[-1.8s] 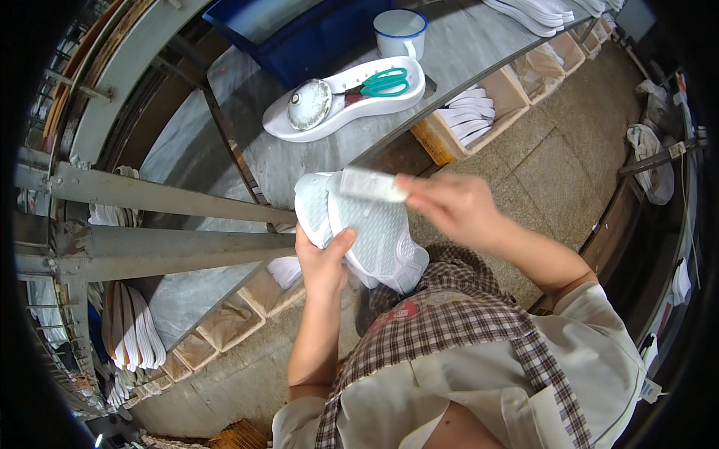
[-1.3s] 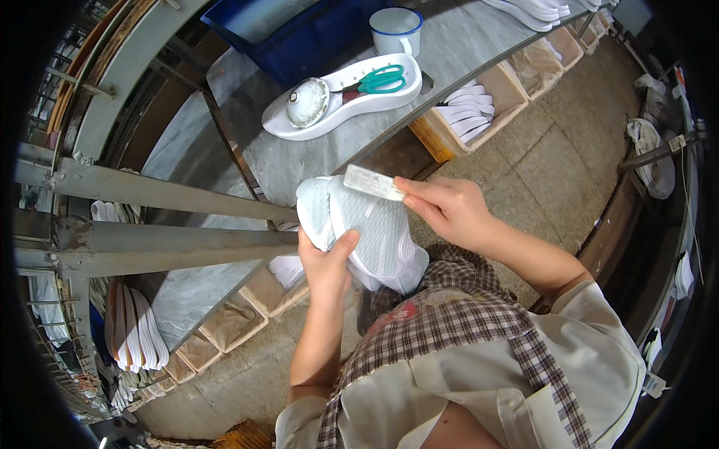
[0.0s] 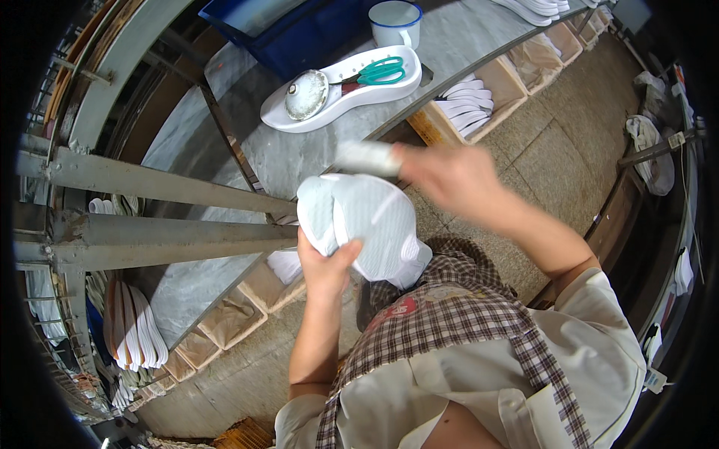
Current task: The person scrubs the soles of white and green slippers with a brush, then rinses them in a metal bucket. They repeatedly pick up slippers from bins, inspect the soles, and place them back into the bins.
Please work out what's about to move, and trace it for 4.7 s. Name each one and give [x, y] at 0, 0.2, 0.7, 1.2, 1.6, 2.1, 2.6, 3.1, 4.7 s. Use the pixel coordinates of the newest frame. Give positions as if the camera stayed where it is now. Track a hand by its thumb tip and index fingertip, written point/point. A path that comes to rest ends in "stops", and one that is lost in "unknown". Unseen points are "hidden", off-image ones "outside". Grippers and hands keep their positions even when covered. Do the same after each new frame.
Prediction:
white scrubbing brush: [373, 158] [402, 133] [402, 154] [385, 190] [396, 105] [360, 186] [376, 188] [379, 93] [390, 152]
stack of white soles with pale blue tread: [362, 224] [358, 227] [360, 223] [368, 222] [375, 222] [377, 231] [378, 231] [385, 227] [372, 232]
left hand: [358, 240]/[325, 201] [357, 249]/[321, 201] [360, 240]/[323, 202] [369, 230]/[330, 196] [381, 244]/[336, 193] [387, 252]/[353, 195] [386, 252]/[351, 197] [390, 257]/[357, 200] [379, 267]/[343, 207]
right hand: [412, 176]/[403, 160] [435, 154]/[428, 134] [443, 172]/[430, 146] [419, 210]/[413, 188] [430, 138]/[425, 112] [410, 194]/[395, 174] [415, 198]/[395, 172] [421, 115]/[412, 86] [403, 232]/[413, 199]

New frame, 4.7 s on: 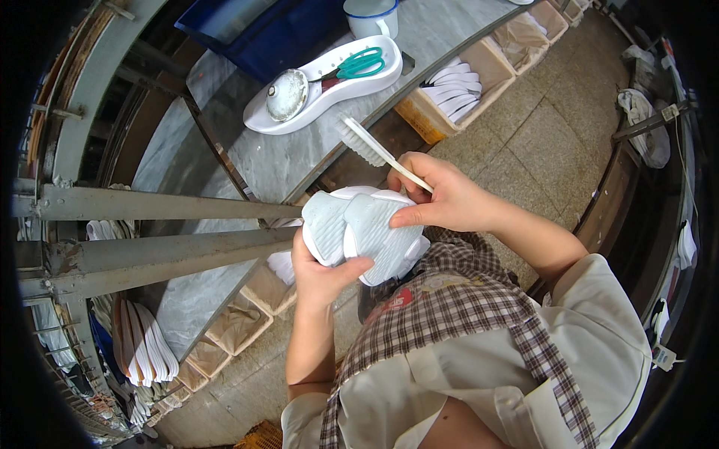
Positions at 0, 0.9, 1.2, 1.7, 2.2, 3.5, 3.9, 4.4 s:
white scrubbing brush: [373, 146] [347, 188] [354, 187] [362, 152] [368, 197] [370, 188] [367, 112] [427, 134]
stack of white soles with pale blue tread: [362, 230] [372, 231] [378, 230] [389, 224] [376, 231] [363, 234] [361, 227] [343, 228]
left hand: [371, 265]/[331, 207] [374, 248]/[342, 202] [385, 248]/[349, 202] [396, 251]/[365, 203] [375, 249]/[342, 195] [362, 249]/[326, 196] [366, 245]/[325, 191] [341, 245]/[296, 192]
right hand: [393, 227]/[401, 192] [416, 185]/[387, 172] [424, 164]/[398, 152] [412, 159]/[395, 145] [429, 185]/[405, 171] [426, 177]/[405, 165] [417, 120]/[398, 100] [465, 147]/[451, 125]

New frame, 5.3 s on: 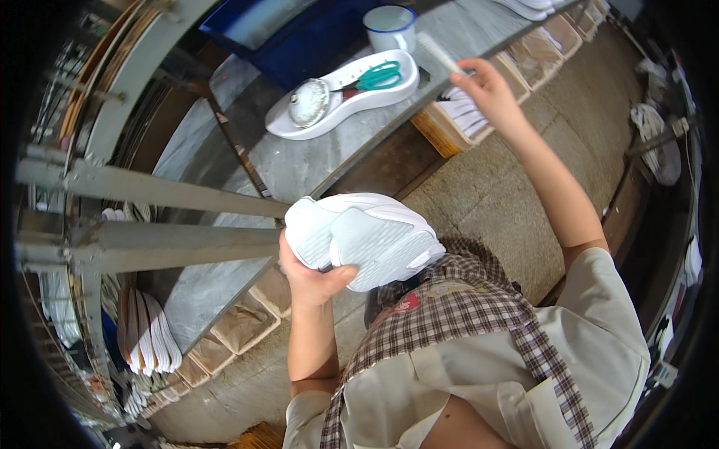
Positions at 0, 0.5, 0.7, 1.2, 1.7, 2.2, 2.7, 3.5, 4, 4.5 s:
white scrubbing brush: [440, 54] [449, 32] [447, 34] [402, 56] [402, 56] hidden hidden hidden hidden hidden
stack of white soles with pale blue tread: [362, 238] [290, 284] [263, 313] [217, 350] [204, 282] [213, 268] [208, 259] [198, 277] stops
stack of green and cream soles: hidden hidden hidden hidden hidden hidden [133, 256] [145, 195] [173, 384] outside
left hand: [354, 273]/[314, 203] [282, 310]/[247, 258] [260, 333]/[228, 295] [215, 354]/[194, 341] [185, 265]/[176, 252] [200, 277]/[202, 270] [206, 275]/[193, 264] [257, 364]/[255, 361] [221, 391]/[214, 388] outside/[229, 442]
right hand: [452, 76]/[453, 72] [452, 41]/[455, 34] [454, 43]/[455, 30] [332, 316]/[300, 300] [216, 273]/[219, 254] [239, 246]/[236, 222] [224, 219]/[220, 197] [161, 177]/[164, 174] [187, 341]/[181, 335] [255, 431]/[225, 441]

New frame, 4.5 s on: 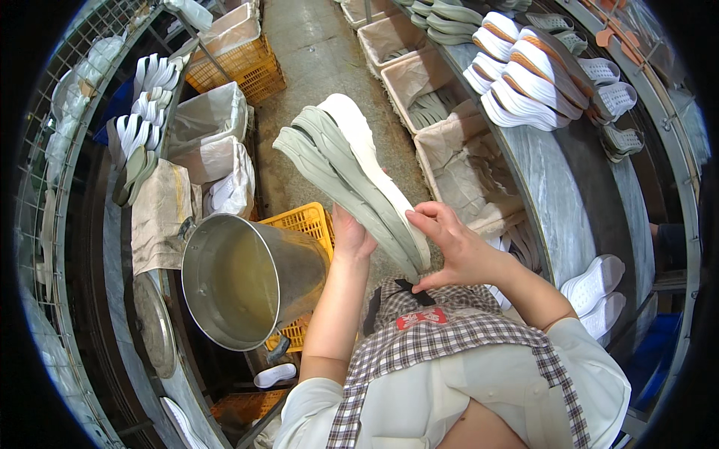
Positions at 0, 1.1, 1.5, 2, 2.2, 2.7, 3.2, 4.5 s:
stack of green and cream soles: [354, 180] [387, 172] [410, 198] [424, 194] [421, 193] [398, 206] [390, 208] [418, 213]
left hand: [344, 186]/[359, 157] [387, 205]/[378, 173] [391, 193]/[401, 169] [395, 208]/[398, 176] [388, 207]/[396, 177] [333, 218]/[375, 178] [325, 209]/[366, 176] [404, 247]/[398, 201]
right hand: [421, 293]/[408, 212] [411, 254]/[417, 184] [448, 194]/[438, 168] [471, 218]/[444, 192] [456, 232]/[441, 194] [490, 203]/[449, 183] [485, 213]/[422, 183] [443, 271]/[440, 223]

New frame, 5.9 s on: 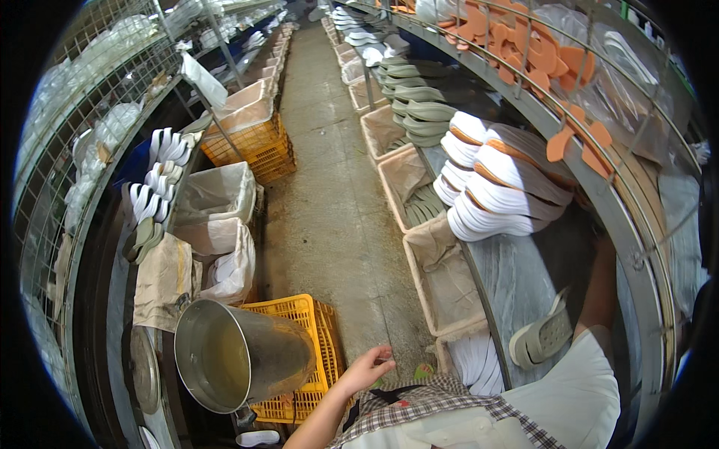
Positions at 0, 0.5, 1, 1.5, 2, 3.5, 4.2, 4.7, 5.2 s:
stack of green and cream soles: [590, 202] [612, 259] [367, 319] [309, 353] [299, 352] [331, 352] [326, 353] [314, 356] [336, 347]
left hand: [394, 363]/[389, 349] [403, 354]/[403, 333] [356, 299]/[383, 280] [291, 312]/[336, 292] [294, 342]/[330, 307] [324, 343]/[323, 319] [289, 341]/[311, 318] [293, 335]/[313, 319] [322, 328]/[335, 315]
right hand: [623, 227]/[619, 225] [622, 275]/[618, 268] [406, 379]/[443, 329] [348, 370]/[352, 341] [345, 377]/[359, 324] [374, 359]/[369, 333] [425, 338]/[390, 318] [386, 370]/[363, 334] [374, 375]/[382, 332]

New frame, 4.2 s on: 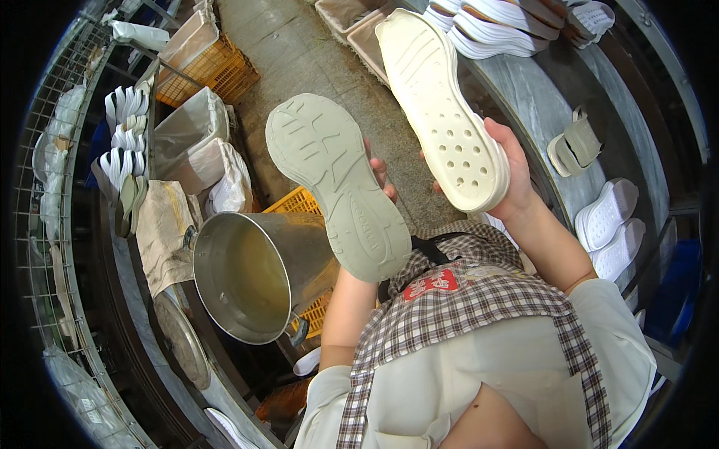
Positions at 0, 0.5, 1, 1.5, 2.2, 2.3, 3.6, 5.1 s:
stack of green and cream soles: [575, 145] [575, 145] [575, 145] [578, 145] [584, 164] [584, 164] [584, 164] hidden
stack of green and cream soles: [388, 155] [374, 163] [386, 165] [506, 131] [563, 122] [563, 122] [563, 122] hidden
stack of white and brown soles: [503, 25] [503, 25] [503, 25] [503, 25] [503, 25] [503, 25] [483, 54] [455, 148]
left hand: [327, 183]/[346, 144] [329, 174]/[347, 145] [358, 162]/[366, 146] [492, 107]/[482, 99] [537, 102]/[531, 97] [527, 105]/[522, 98] [501, 8]/outside [450, 178]/[448, 175]
right hand: [485, 121]/[435, 117] [464, 156]/[413, 140] [443, 184]/[425, 147] [573, 117]/[575, 101] [608, 129]/[613, 121] [604, 120]/[607, 111] [506, 95]/[469, 93] [457, 141]/[473, 125]

